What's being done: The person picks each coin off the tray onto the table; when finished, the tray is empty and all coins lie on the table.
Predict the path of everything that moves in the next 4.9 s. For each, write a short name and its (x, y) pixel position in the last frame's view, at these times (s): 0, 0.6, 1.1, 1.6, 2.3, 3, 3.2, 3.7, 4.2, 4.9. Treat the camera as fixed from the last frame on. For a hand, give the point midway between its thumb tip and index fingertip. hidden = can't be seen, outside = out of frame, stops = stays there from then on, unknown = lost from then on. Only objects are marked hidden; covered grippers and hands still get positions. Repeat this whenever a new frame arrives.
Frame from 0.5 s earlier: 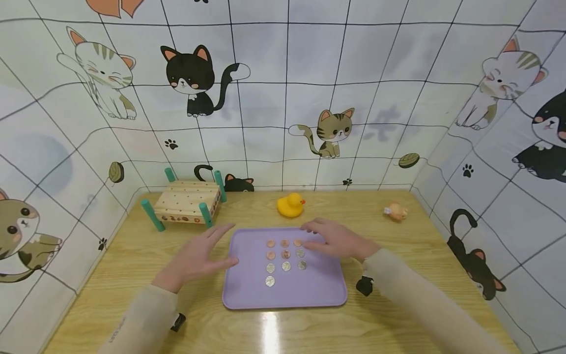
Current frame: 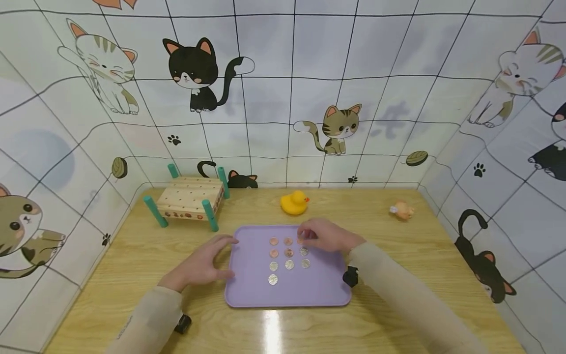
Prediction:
copper coin: (301, 241) (302, 242) (302, 241) (303, 242) (318, 237) (346, 232) (346, 234) (346, 234) (347, 236) hidden
right hand: (304, 241) (303, 243) (305, 245) (306, 244) (321, 238) (347, 231) (348, 233) (349, 234) (348, 235) (311, 237)

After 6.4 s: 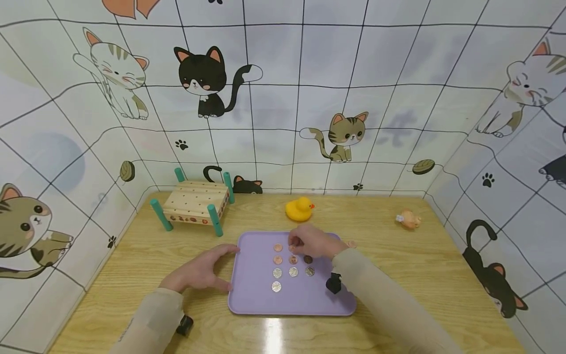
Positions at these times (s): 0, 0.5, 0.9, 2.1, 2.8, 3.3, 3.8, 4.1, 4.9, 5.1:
copper coin: (293, 249) (292, 249) (294, 248) (333, 240) (363, 244) stops
right hand: (294, 250) (294, 250) (297, 250) (335, 239) (366, 245) (366, 244) (365, 244) (358, 236) (300, 244) (292, 246)

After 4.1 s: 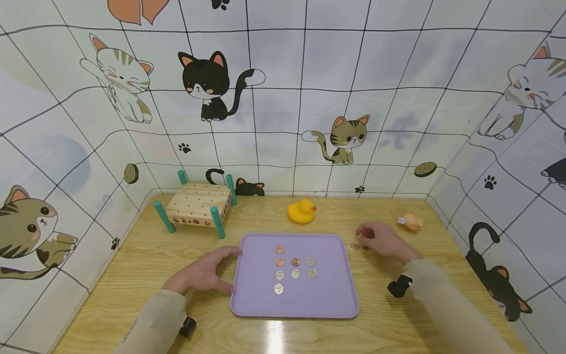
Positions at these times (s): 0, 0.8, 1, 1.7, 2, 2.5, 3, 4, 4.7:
copper coin: (280, 250) (280, 250) (280, 250) (279, 251) (279, 250) (281, 250) (282, 250) (287, 248) (309, 243)
right hand: (360, 238) (302, 246) (294, 248) (280, 252) (281, 252) (284, 254) (284, 253) (289, 249) (310, 243)

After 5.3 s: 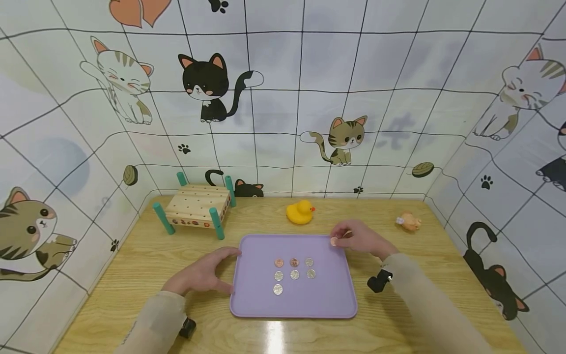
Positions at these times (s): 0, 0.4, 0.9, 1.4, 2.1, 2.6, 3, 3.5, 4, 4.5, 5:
copper coin: (334, 241) (351, 241) (368, 243) (375, 246) stops
right hand: (335, 241) (353, 242) (369, 242) (377, 245) (377, 246) (353, 242) (331, 250) (315, 260) stops

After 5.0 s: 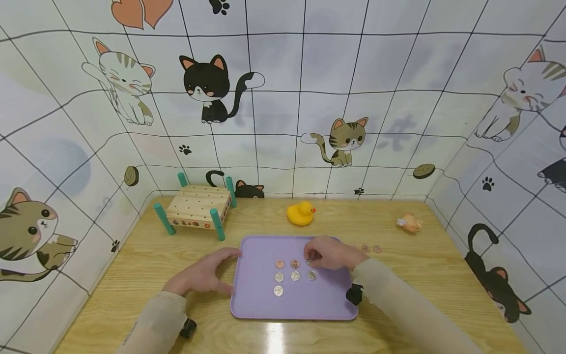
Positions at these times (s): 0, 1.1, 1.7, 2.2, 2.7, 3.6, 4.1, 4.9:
silver coin: (310, 263) (311, 262) (321, 255) (342, 251) (357, 256) (358, 261) stops
right hand: (314, 264) (315, 263) (324, 255) (346, 250) (359, 254) (362, 261) (362, 261) (353, 251)

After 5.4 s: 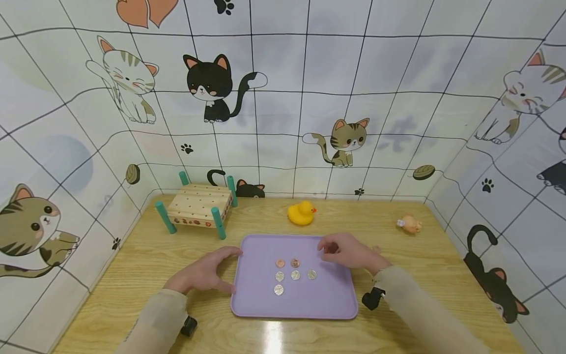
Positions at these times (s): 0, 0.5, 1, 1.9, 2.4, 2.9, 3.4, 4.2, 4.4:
dark copper coin: (295, 263) (295, 263) (295, 263) (294, 263) (295, 262) (299, 260) (314, 257) (349, 257) (355, 257)
right hand: (324, 255) (306, 261) (298, 264) (298, 264) (298, 264) (302, 262) (317, 261) (353, 258) (358, 257)

